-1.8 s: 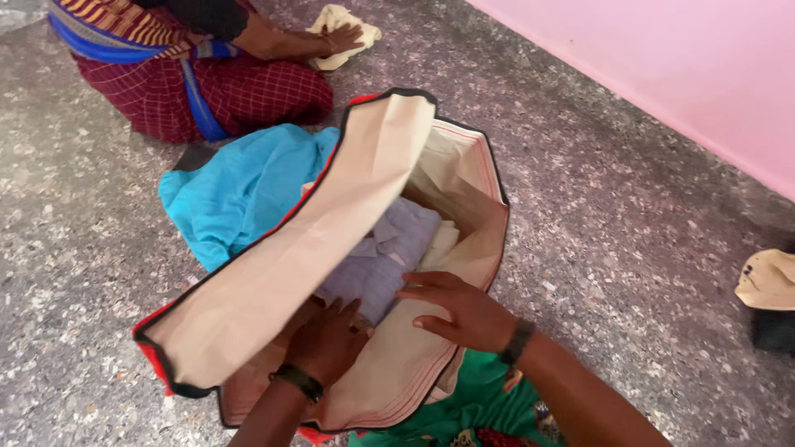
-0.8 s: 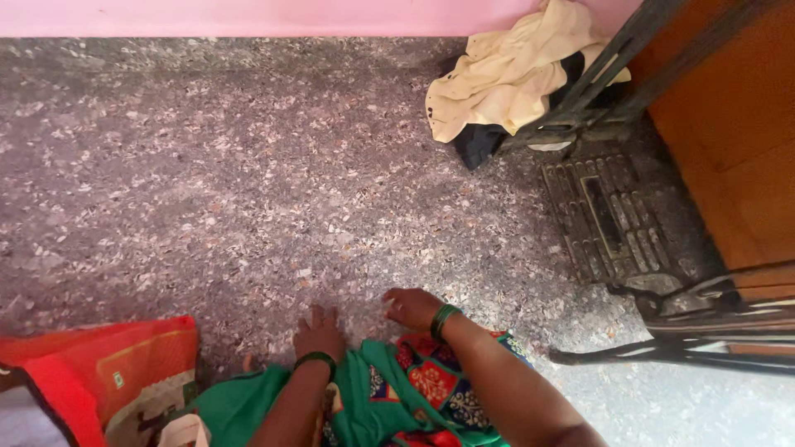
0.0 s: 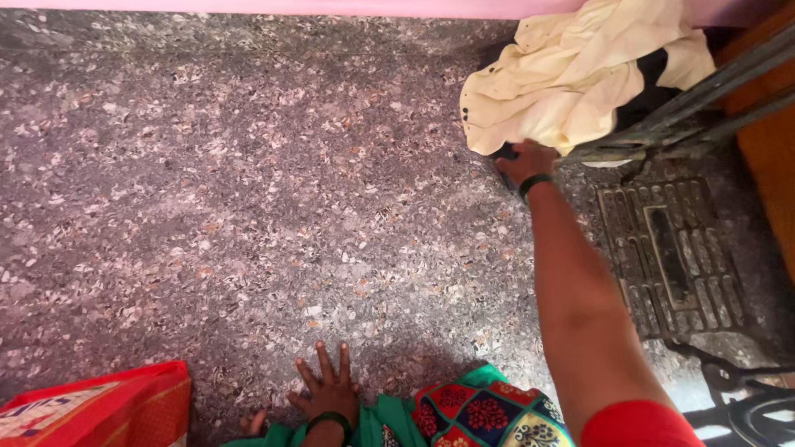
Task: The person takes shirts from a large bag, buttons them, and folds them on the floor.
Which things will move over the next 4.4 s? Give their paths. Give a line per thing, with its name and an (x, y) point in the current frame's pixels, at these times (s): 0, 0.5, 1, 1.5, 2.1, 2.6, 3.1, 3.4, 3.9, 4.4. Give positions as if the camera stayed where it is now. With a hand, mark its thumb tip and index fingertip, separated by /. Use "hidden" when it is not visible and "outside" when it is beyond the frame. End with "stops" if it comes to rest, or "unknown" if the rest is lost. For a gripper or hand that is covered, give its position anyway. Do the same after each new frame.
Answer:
pale yellow shirt: (574, 77) (525, 220) outside outside outside outside outside outside outside hidden
left hand: (357, 385)/(344, 345) (349, 363)/(337, 345) (304, 373)/(296, 355) (321, 406)/(279, 379) (349, 424)/(343, 413) (369, 442)/(374, 406) outside outside outside (342, 419)/(356, 397)
right hand: (498, 165)/(515, 152) (388, 354)/(385, 353) (371, 399)/(362, 381) (375, 400)/(373, 389) (384, 385)/(387, 358) (397, 352)/(398, 323) (396, 352)/(406, 350) (404, 346)/(434, 318) (417, 325)/(415, 313) outside

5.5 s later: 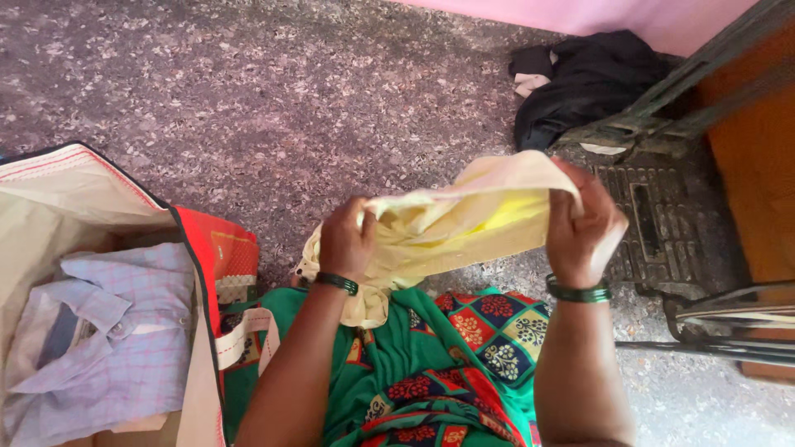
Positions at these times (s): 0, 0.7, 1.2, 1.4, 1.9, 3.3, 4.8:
pale yellow shirt: (435, 233) (467, 201) (475, 198) (467, 196) (437, 205) (394, 248) (395, 249)
left hand: (374, 208)/(368, 199) (352, 151)/(333, 146) (320, 101)/(274, 101) (320, 104)/(292, 106) (430, 175)/(413, 143) (407, 272)/(398, 250) (394, 305)/(397, 283)
right hand: (559, 181)/(559, 166) (645, 149)/(653, 147) (717, 123)/(736, 111) (673, 116)/(686, 99) (488, 158)/(500, 147) (419, 240)/(425, 227) (408, 288)/(407, 270)

